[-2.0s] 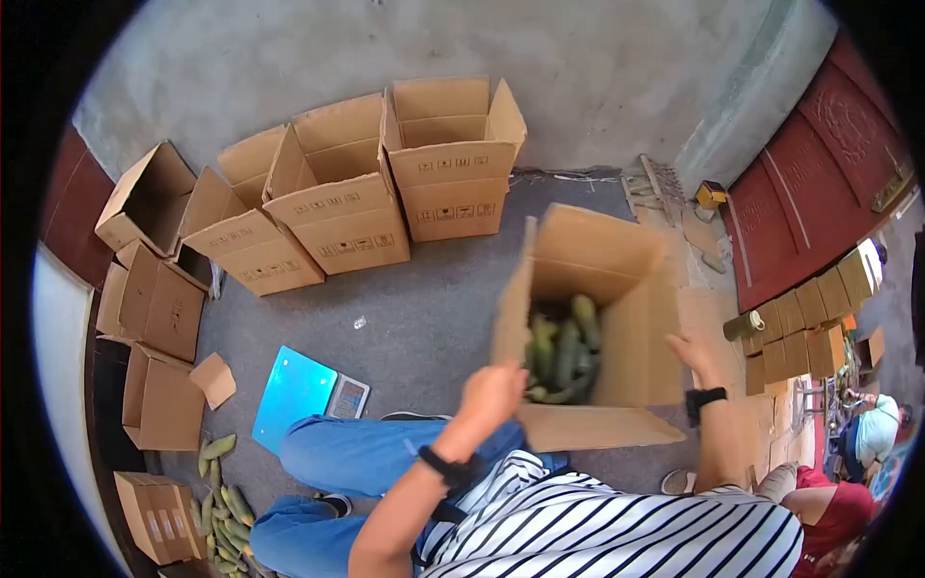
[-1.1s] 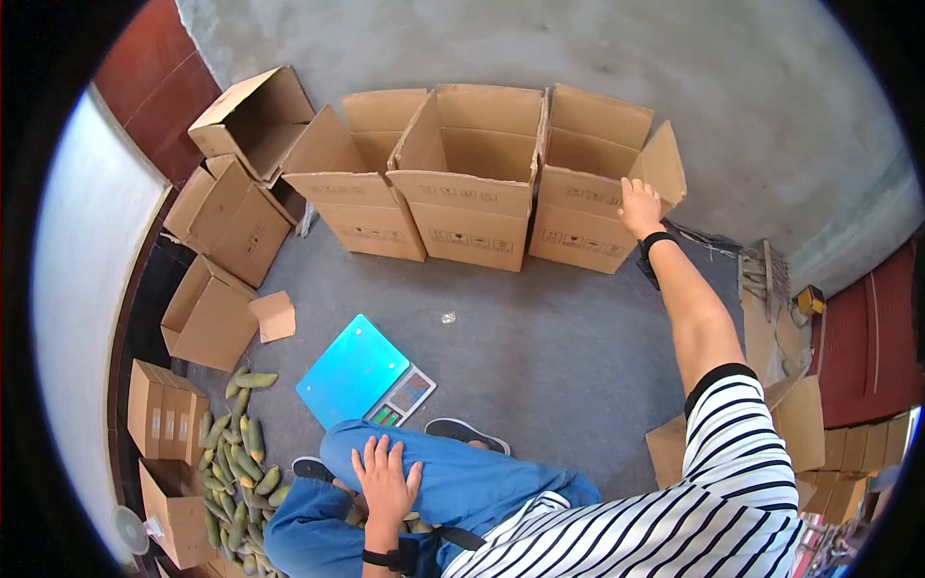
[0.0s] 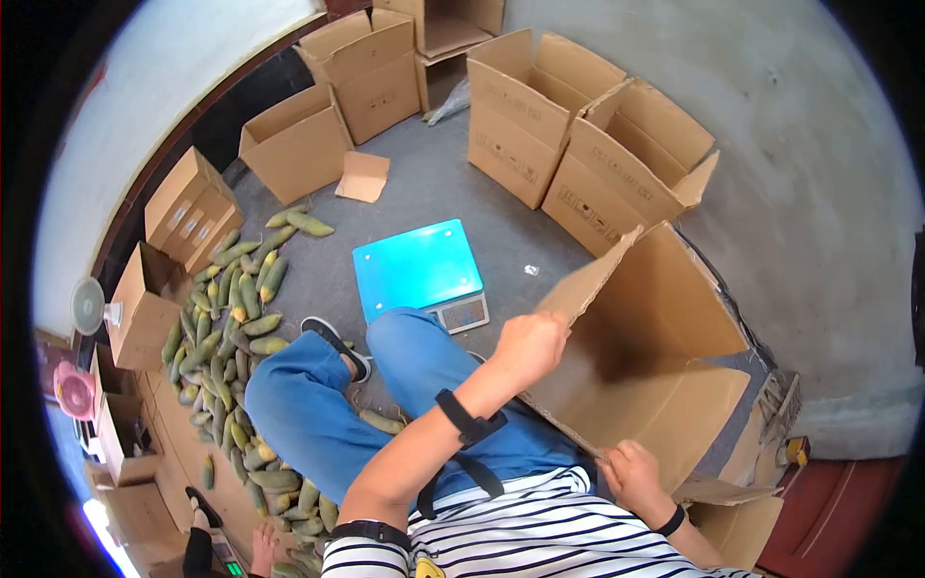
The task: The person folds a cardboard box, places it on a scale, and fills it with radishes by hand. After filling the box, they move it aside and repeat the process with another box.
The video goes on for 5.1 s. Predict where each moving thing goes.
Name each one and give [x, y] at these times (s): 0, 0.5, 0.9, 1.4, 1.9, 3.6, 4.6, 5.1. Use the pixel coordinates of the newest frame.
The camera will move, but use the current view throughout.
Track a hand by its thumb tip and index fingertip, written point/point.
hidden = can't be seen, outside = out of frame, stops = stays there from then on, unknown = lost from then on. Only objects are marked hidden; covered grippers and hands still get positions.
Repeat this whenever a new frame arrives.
open cardboard box: [636, 361] [464, 198] [385, 210] [387, 209] [400, 209] [405, 198] stops
left hand: [566, 335]/[553, 330] [317, 222]/[303, 240] [262, 337]/[239, 326] [298, 370]/[274, 363] [292, 371]/[268, 366] [325, 355]/[303, 343] [332, 465]/[318, 461] [321, 488]/[309, 477]
right hand: [601, 465]/[605, 459] [533, 333]/[526, 322] [444, 282]/[442, 273] [418, 268]/[432, 253] [413, 296]/[421, 276] [863, 347]/[860, 336] [404, 406]/[394, 396] [294, 430]/[279, 413]

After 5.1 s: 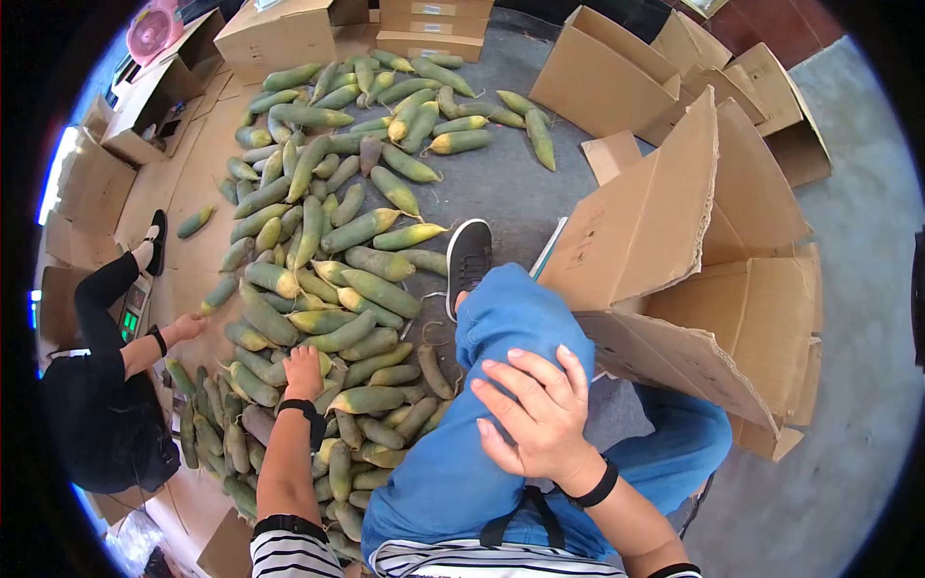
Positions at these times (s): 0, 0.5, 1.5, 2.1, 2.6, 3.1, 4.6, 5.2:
green radish: [311, 361] [323, 361] hidden hidden hidden hidden [663, 363] [663, 363]
green radish: hidden hidden hidden hidden [405, 337] [405, 337] [405, 329] [402, 358]
left hand: [314, 376]/[311, 353] [342, 387]/[328, 356] [722, 385]/[720, 346] [662, 400]/[665, 358] [365, 408]/[353, 385] [350, 393]/[320, 383] [420, 339]/[423, 325] [404, 371]/[402, 345]
right hand: [484, 424]/[482, 388] [513, 430]/[508, 404] [713, 434]/[723, 418] [719, 420]/[728, 409] [720, 413]/[734, 410] [720, 411]/[732, 407] [715, 430]/[722, 409] [713, 426]/[723, 407]

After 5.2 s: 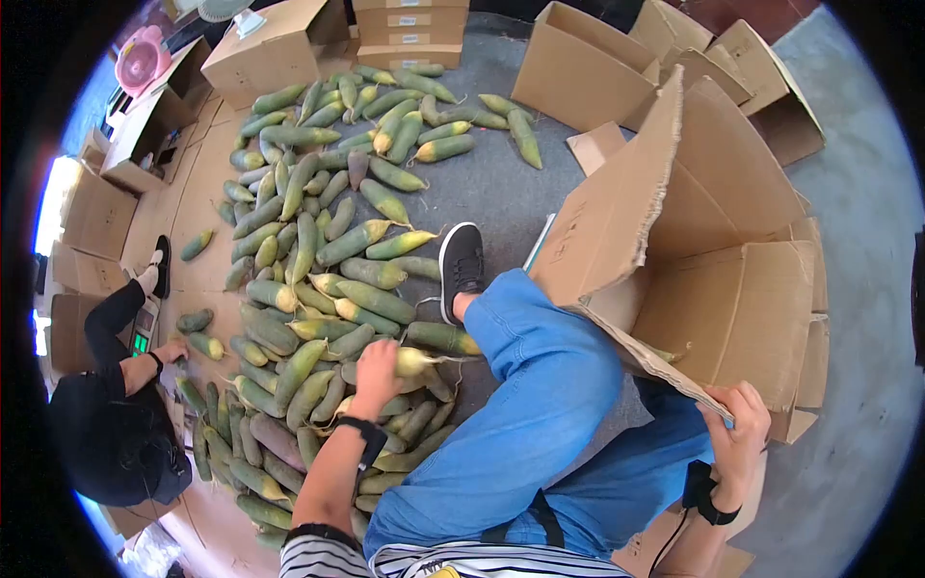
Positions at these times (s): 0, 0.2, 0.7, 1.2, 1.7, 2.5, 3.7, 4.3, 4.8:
open cardboard box: [679, 253] [698, 254] [710, 262] [658, 254] [653, 258] [734, 291] [707, 290] [667, 266] [706, 294]
green radish: [397, 363] [364, 348] [682, 300] hidden hidden [636, 282] stops
green radish: [441, 338] [441, 338] [445, 338] [448, 337] [446, 345] [372, 370] [586, 295] stops
left hand: [400, 375]/[396, 350] [386, 367]/[362, 335] [625, 293]/[614, 224] [429, 350]/[425, 322] [432, 354]/[432, 332] [353, 415]/[323, 373] [383, 426]/[371, 408] [382, 378]/[381, 366] [404, 394]/[385, 369]

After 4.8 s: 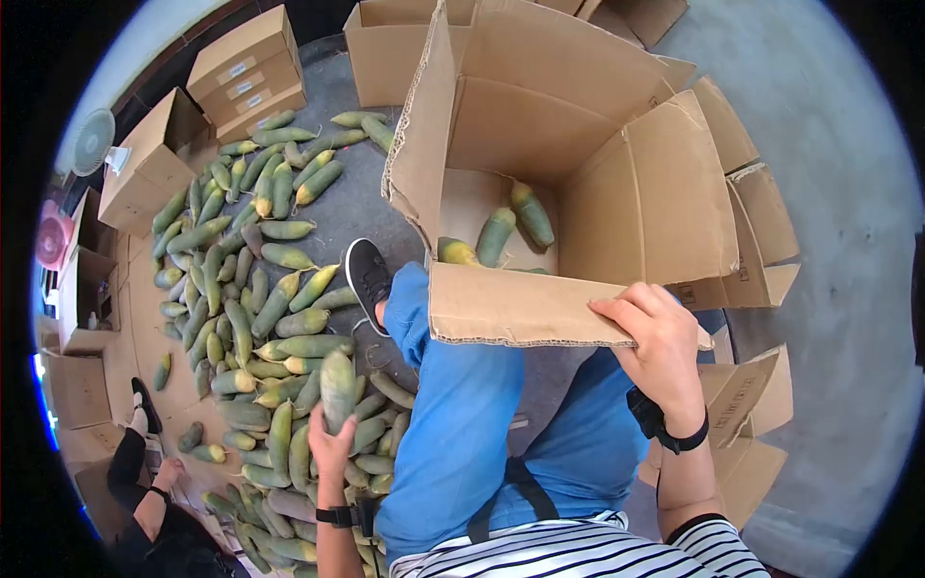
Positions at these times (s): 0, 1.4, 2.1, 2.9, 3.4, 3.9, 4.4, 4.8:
open cardboard box: [549, 195] [504, 199] [558, 143] [487, 200] [491, 193] [530, 175] [490, 190] [483, 197]
green radish: [337, 387] [473, 235] hidden hidden hidden hidden hidden hidden
green radish: [367, 432] [366, 436] [530, 224] hidden hidden hidden hidden hidden
green radish: [280, 435] [280, 435] [280, 435] [281, 428] [283, 435] [480, 335] [464, 251] hidden
left hand: [353, 418]/[330, 403] [364, 458]/[347, 434] [438, 340]/[337, 219] [289, 446]/[268, 440] [303, 450]/[281, 456] [403, 421]/[310, 373] [334, 355]/[311, 337] [320, 393]/[308, 375]

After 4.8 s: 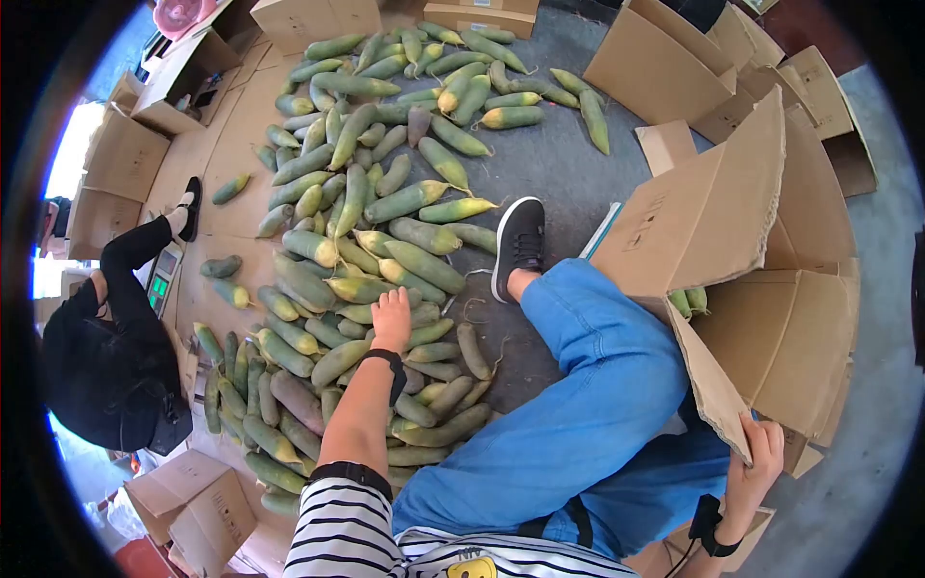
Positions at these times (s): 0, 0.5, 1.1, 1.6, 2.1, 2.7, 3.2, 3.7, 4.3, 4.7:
open cardboard box: [723, 275] [743, 281] [735, 276] [728, 271] [755, 285] [748, 277] [730, 275] [739, 279] [747, 285] [746, 284]
green radish: [382, 308] [444, 345] hidden hidden hidden hidden hidden hidden hidden hidden
green radish: [340, 361] [340, 361] [340, 361] [348, 359] [587, 366] [710, 341] hidden hidden hidden hidden
green radish: hidden hidden [410, 320] [410, 320] [410, 320] [410, 320] [409, 318] [409, 316] [615, 365] [784, 360]
left hand: [402, 313]/[401, 289] [457, 368]/[436, 330] [551, 350]/[540, 312] [353, 361]/[351, 344] [622, 441]/[560, 322] [483, 419]/[478, 391] [425, 326]/[423, 311] [422, 326]/[428, 307] [577, 429]/[522, 293] [680, 470]/[723, 431]
right hand: [739, 442]/[747, 419] [743, 443]/[749, 420] [737, 444]/[745, 423] [739, 442]/[746, 420] [737, 444]/[745, 428] [734, 451]/[742, 428] [740, 444]/[747, 420] [740, 439]/[749, 416] [735, 447]/[743, 431] [733, 452]/[740, 446]

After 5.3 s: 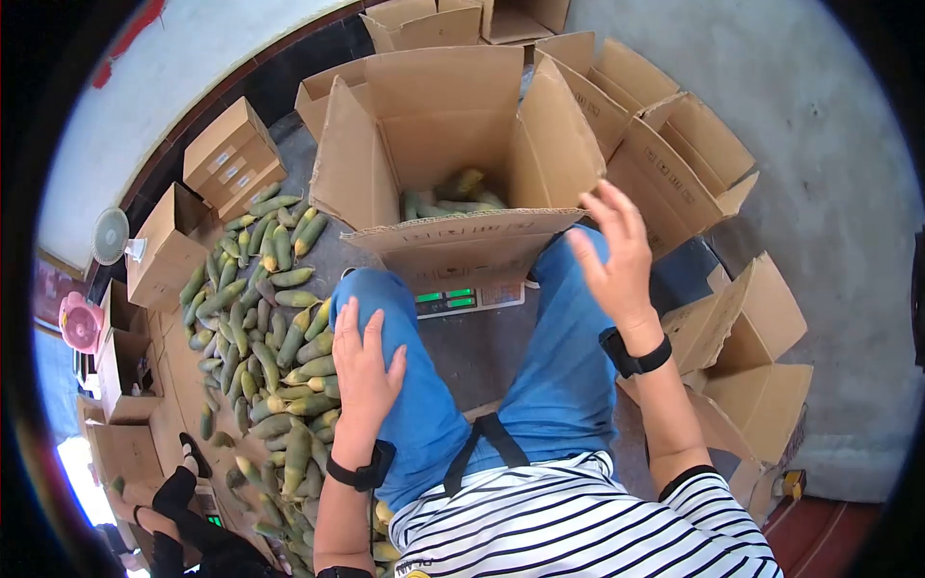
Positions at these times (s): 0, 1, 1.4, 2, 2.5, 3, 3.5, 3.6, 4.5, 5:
green radish: hidden [275, 441] [296, 428] [469, 211] [469, 211] hidden hidden hidden hidden hidden
green radish: hidden [287, 439] [287, 439] [294, 433] [250, 338] [460, 175] [463, 191] [463, 191] hidden hidden
left hand: [397, 349]/[378, 312] [387, 363]/[365, 324] [334, 437]/[314, 434] [319, 436]/[298, 423] [237, 399]/[216, 379] [345, 289]/[312, 247] [377, 322]/[353, 275] [376, 318]/[352, 277] [359, 315]/[337, 282] [359, 320]/[341, 282]
right hand: [570, 237]/[587, 203] [570, 288]/[587, 235] [570, 282]/[577, 232] [563, 283]/[570, 229] [563, 289]/[581, 235] [563, 290]/[582, 238] [561, 290]/[580, 241] [560, 292]/[579, 242] [721, 388]/[727, 381] [742, 349]/[740, 351]

